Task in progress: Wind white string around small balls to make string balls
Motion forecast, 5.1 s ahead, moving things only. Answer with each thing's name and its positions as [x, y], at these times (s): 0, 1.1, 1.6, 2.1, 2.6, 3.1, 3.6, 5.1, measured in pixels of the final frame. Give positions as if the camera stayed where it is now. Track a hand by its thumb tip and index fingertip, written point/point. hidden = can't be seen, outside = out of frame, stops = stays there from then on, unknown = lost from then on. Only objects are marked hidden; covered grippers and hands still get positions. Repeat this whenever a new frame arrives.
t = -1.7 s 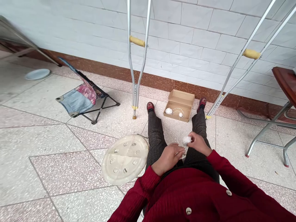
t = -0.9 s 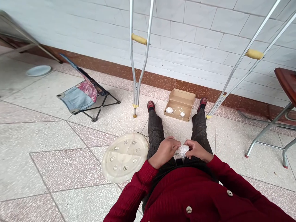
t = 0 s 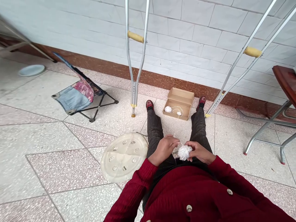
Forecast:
large white string ball: [185, 152] [193, 127] [193, 139] [192, 130] [188, 147] [191, 132] [198, 128] [192, 136]
left hand: [179, 141]/[178, 148] [188, 151]/[184, 161] [187, 147]/[184, 156] [183, 150]/[180, 159] [182, 140]/[181, 148] [186, 152]/[181, 159] [186, 147]/[183, 155] [186, 151]/[182, 160]
right hand: [187, 157]/[185, 151] [193, 131]/[196, 128] [193, 141]/[193, 136] [191, 133]/[194, 131] [189, 152]/[186, 145] [191, 136]/[191, 130] [198, 131]/[197, 127] [191, 139]/[193, 134]

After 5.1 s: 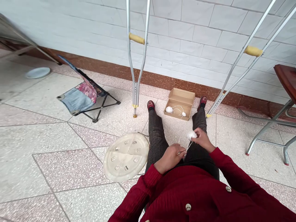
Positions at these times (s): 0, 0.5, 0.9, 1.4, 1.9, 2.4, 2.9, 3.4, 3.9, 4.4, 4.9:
large white string ball: [192, 136] [192, 135] [184, 150] [191, 151] [191, 127] [185, 147] [192, 129] [189, 148] [188, 142] [190, 132] [187, 153]
left hand: [187, 151]/[183, 159] [186, 146]/[184, 154] [183, 146]/[181, 153] [180, 145]/[180, 151] [185, 151]/[181, 158] [182, 141]/[182, 147] [187, 150]/[184, 158] [182, 140]/[182, 146] [184, 148]/[182, 155] [184, 150]/[181, 158] [183, 144]/[181, 150]
right hand: [191, 139]/[194, 134] [193, 139]/[191, 134] [185, 154]/[186, 148] [196, 154]/[190, 148] [191, 130]/[194, 128] [188, 151]/[186, 144] [193, 133]/[193, 127] [192, 154]/[187, 143] [189, 147]/[189, 140] [192, 134]/[192, 132] [190, 159]/[185, 149]

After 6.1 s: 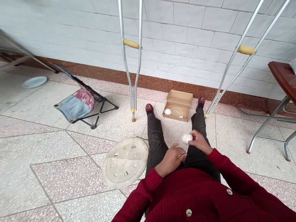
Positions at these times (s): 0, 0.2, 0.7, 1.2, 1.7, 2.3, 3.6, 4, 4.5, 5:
large white string ball: [187, 139] [184, 160] [184, 140] [196, 129] [183, 142] [182, 138] [187, 134] [192, 136] [188, 147] [188, 153]
left hand: [186, 153]/[184, 160] [180, 148]/[179, 153] [185, 153]/[181, 162] [175, 143]/[175, 149] [178, 131]/[177, 120] [175, 140]/[178, 130] [184, 154]/[182, 161] [182, 146]/[181, 155] [183, 144]/[182, 152] [183, 144]/[182, 151]
right hand: [189, 144]/[190, 137] [189, 163]/[186, 155] [187, 142]/[189, 137] [197, 132]/[196, 127] [185, 146]/[185, 139] [185, 140]/[185, 135] [188, 140]/[190, 135] [193, 139]/[191, 133] [191, 152]/[188, 142] [192, 157]/[188, 149]

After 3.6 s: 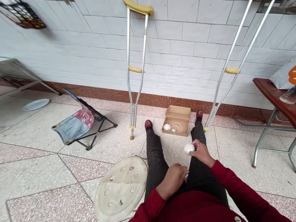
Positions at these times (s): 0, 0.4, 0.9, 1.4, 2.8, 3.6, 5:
large white string ball: [189, 149] [194, 150] [191, 162] [192, 169] [196, 142] [190, 144] [191, 145]
left hand: [188, 171]/[186, 180] [185, 162]/[184, 172] [186, 159]/[186, 168] [185, 159]/[185, 167] [191, 166]/[190, 176] [189, 166]/[188, 176] [186, 155]/[186, 164]
right hand: [191, 154]/[192, 149] [195, 153]/[192, 147] [194, 167]/[191, 157] [196, 173]/[192, 164] [197, 144]/[196, 142] [193, 149]/[192, 139] [194, 151]/[191, 140]

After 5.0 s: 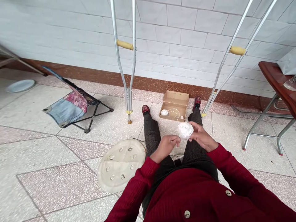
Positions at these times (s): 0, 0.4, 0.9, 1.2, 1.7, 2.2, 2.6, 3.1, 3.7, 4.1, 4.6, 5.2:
large white string ball: [185, 130] [180, 149] [185, 137] [183, 146] [185, 137] [189, 128] [183, 154] [182, 147] [185, 148] [183, 137] [186, 132] [168, 154]
left hand: [180, 139]/[179, 147] [176, 139]/[174, 146] [181, 150]/[178, 159] [179, 139]/[179, 145] [179, 145]/[176, 153] [185, 153]/[182, 161] [180, 143]/[178, 150] [179, 151]/[177, 159] [181, 159]/[177, 169] unknown
right hand: [188, 136]/[186, 126] [185, 154]/[180, 145] [186, 141]/[185, 132] [187, 152]/[183, 140] [187, 141]/[186, 132] [191, 132]/[189, 125] [187, 160]/[180, 149] [185, 150]/[182, 141] [187, 154]/[185, 144] [185, 144]/[184, 133] [188, 138]/[187, 128] [172, 161]/[166, 150]

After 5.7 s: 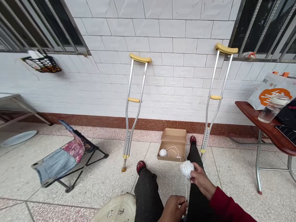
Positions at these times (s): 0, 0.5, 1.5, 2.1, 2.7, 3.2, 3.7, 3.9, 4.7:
large white string ball: [187, 169] [183, 193] [190, 172] [185, 194] [183, 203] [187, 167] [187, 186] [187, 163] [186, 160]
left hand: [188, 201]/[184, 215] [178, 184]/[177, 195] [182, 189]/[182, 202] [178, 181]/[178, 193] [177, 186]/[176, 197] [183, 197]/[182, 211] [180, 184]/[179, 196] [185, 195]/[184, 209] [183, 196]/[182, 210]
right hand: [189, 175]/[188, 167] [187, 204]/[182, 190] [192, 177]/[189, 170] [192, 202]/[185, 188] [190, 204]/[184, 194] [189, 173]/[190, 167] [191, 189]/[186, 179] [191, 171]/[190, 166] [188, 166]/[189, 162]

